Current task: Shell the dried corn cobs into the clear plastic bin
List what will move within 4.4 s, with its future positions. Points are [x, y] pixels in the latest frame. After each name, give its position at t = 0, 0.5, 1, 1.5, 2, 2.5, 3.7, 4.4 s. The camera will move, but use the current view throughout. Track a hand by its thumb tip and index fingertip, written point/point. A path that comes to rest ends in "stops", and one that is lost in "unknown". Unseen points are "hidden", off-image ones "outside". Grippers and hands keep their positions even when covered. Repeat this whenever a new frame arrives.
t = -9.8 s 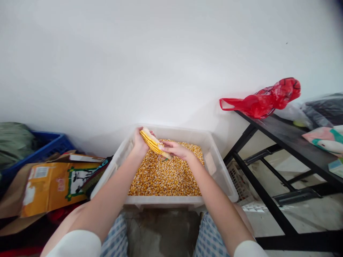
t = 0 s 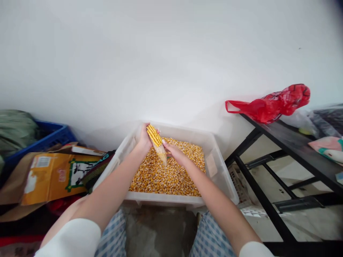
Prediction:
partly shelled corn cob: [156, 143] [159, 146] [163, 144] [167, 146] [167, 147] [166, 148] [183, 134] [190, 131]
left hand: [149, 124]/[154, 127] [157, 125]/[162, 129] [158, 123]/[164, 127] [163, 128]/[162, 125] [165, 127]/[169, 133] [164, 129]/[165, 134] [177, 148]/[178, 142] [178, 140]/[178, 139]
right hand: [164, 142]/[158, 148] [156, 154]/[157, 153] [166, 140]/[160, 145] [170, 140]/[164, 145] [168, 139]/[163, 141] [168, 142]/[163, 142] [190, 133]/[180, 134] [199, 129]/[188, 128]

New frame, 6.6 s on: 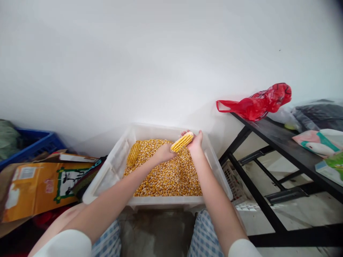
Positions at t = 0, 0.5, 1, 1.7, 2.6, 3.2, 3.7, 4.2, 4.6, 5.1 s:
left hand: [176, 154]/[174, 154] [178, 157]/[176, 158] [175, 156]/[175, 155] [171, 153]/[171, 150] [169, 155]/[171, 150] [173, 153]/[172, 151] [175, 154]/[174, 152] [170, 151]/[171, 149] [176, 153]/[176, 152] [176, 153]/[175, 152]

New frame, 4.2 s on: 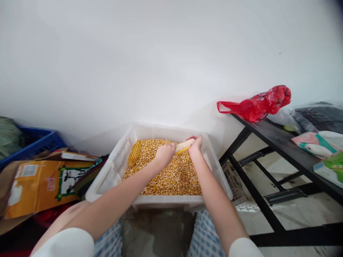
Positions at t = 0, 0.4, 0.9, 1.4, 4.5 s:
partly shelled corn cob: [183, 146] [182, 139] [184, 142] [184, 142] [182, 139]
left hand: [171, 151]/[172, 149] [177, 152]/[177, 152] [177, 153]/[176, 152] [180, 154]/[179, 154] [182, 153]/[180, 152]

